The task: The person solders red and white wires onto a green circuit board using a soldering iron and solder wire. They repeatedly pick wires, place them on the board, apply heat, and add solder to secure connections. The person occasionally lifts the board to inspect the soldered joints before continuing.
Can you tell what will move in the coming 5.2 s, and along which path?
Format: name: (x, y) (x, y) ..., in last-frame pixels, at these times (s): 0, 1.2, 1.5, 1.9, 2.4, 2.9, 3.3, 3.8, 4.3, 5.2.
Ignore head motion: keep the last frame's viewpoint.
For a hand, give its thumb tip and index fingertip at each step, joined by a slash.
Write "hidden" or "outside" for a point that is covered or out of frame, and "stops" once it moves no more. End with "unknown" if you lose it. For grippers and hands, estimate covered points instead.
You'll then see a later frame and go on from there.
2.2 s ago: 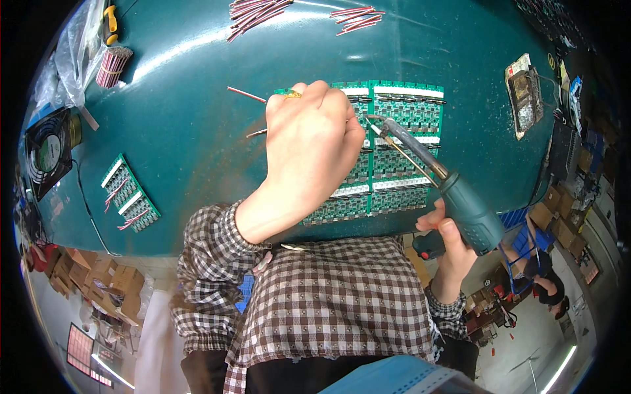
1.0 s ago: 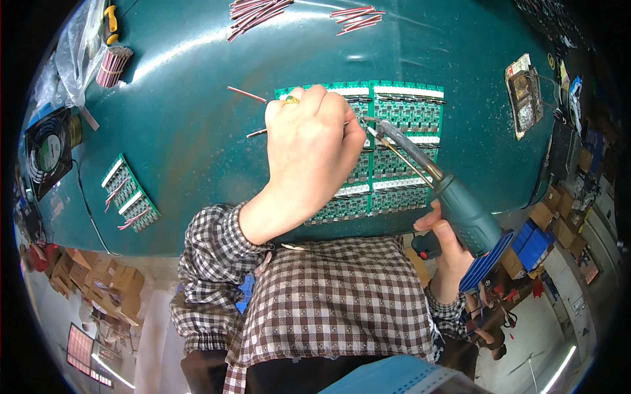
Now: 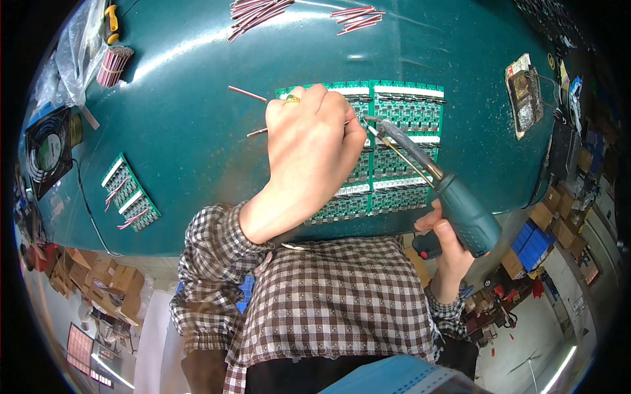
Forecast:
teal soldering gun: (456, 198) (455, 197) (463, 198) (461, 197) (469, 193) (465, 194) (478, 191) (495, 181) (501, 179) (506, 163)
green circuit board panel: (344, 188) (344, 188) (344, 188) (344, 188) (344, 188) (344, 188) (344, 188) (344, 188) (344, 188) (331, 161)
left hand: (344, 120)/(340, 124) (344, 120)/(343, 118) (342, 126)/(340, 123) (343, 126)/(342, 124) (337, 123)/(337, 117) (336, 126)/(339, 120) (336, 134)/(344, 120) (333, 151)/(357, 124) (333, 148)/(359, 123) (333, 102)/(323, 79)
right hand: (438, 219)/(439, 198) (438, 219)/(439, 198) (446, 222)/(444, 198) (442, 222)/(442, 198) (458, 218)/(447, 196) (453, 219)/(444, 196) (469, 213)/(456, 192) (492, 201)/(474, 182) (501, 198)/(480, 178) (511, 175)/(486, 162)

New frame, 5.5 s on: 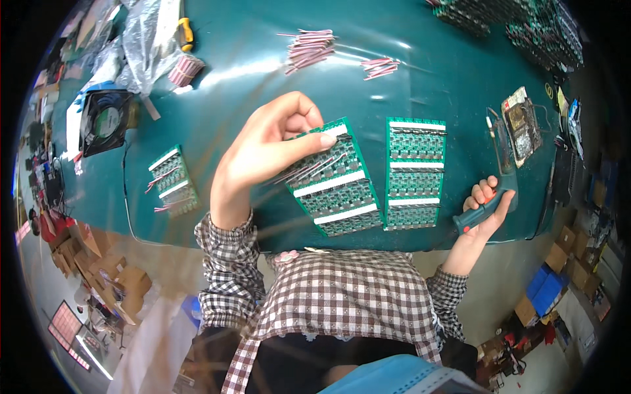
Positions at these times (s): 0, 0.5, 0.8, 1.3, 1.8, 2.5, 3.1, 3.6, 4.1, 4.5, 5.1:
green circuit board panel: (328, 180) (443, 222) (449, 228) (448, 224) (448, 221) (329, 176) (329, 176) (329, 176) (329, 176) (329, 176) (311, 175)
left hand: (330, 139)/(319, 126) (364, 158)/(351, 132) (378, 171)/(367, 147) unknown
right hand: (513, 192)/(493, 184) (522, 191)/(508, 174) (519, 185)/(504, 169) (516, 178)/(501, 165) (515, 177)/(500, 169) (517, 189)/(499, 177) (516, 191)/(497, 179) (514, 190)/(494, 177) (512, 190)/(492, 176) stops

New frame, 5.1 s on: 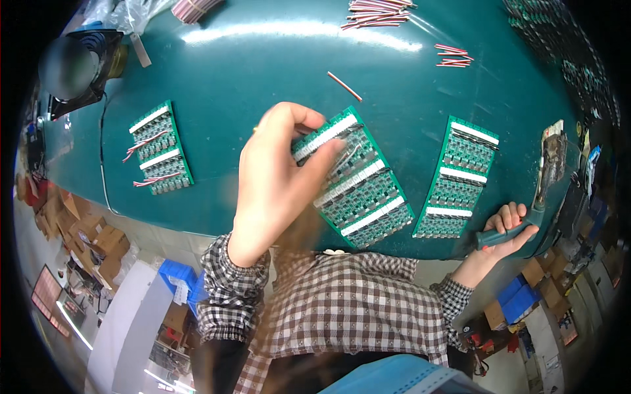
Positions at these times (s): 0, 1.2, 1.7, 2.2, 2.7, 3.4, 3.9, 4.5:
teal soldering gun: (532, 219) (532, 200) (529, 212) (527, 210) (518, 196) (517, 194) (529, 199) (577, 210)
green circuit board panel: (352, 179) (492, 267) (374, 161) (400, 175) (403, 180) (388, 187) stops
left hand: (329, 140)/(318, 122) (455, 233)/(467, 170) (379, 87)/(383, 75) (427, 114)/(430, 104) (437, 133)/(448, 117) (434, 131)/(443, 115) (428, 119)/(430, 100) (427, 116)/(432, 98)
right hand: (537, 232)/(523, 213) (527, 224)/(520, 216) (534, 223)/(520, 205) (530, 218)/(515, 202) (520, 207)/(503, 193) (516, 199)/(506, 185) (536, 200)/(519, 190) (577, 232)/(560, 197)

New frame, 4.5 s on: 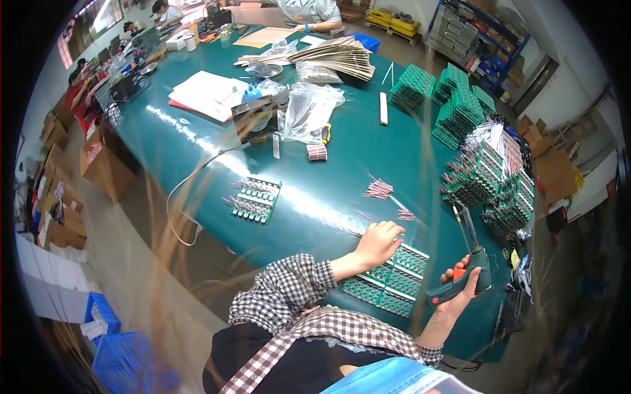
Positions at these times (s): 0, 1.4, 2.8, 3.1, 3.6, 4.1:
teal soldering gun: (478, 261) (459, 273) (468, 290) (466, 294) (463, 294) (459, 296)
short red and white wire: (365, 216) (365, 216) hidden hidden (385, 249) (392, 256)
left hand: (399, 241)/(402, 232) (427, 220)/(429, 222) (397, 246)/(395, 244) (394, 248)/(392, 247) (392, 247)/(392, 245) (397, 253)/(398, 250)
right hand: (481, 269)/(467, 261) (458, 282)/(443, 274) (470, 298)/(455, 292) (468, 302)/(453, 296) (461, 301)/(449, 297) (457, 303)/(448, 300)

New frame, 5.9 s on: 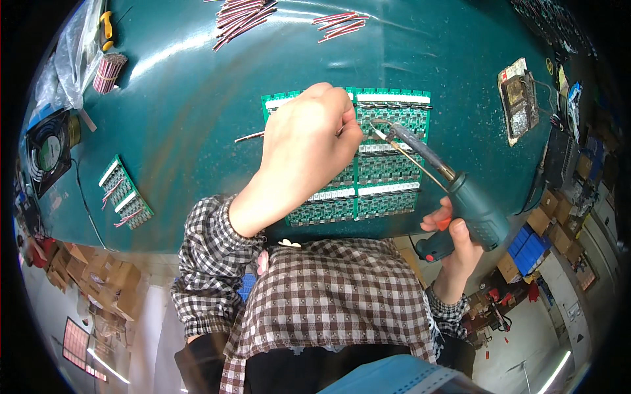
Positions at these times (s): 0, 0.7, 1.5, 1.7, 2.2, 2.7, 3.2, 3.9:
right hand: (458, 219)/(447, 195) (447, 221)/(447, 197) (440, 221)/(445, 197) (439, 221)/(444, 197) (438, 219)/(444, 196) (439, 221)/(446, 198) (437, 220)/(443, 197) (444, 222)/(450, 200)

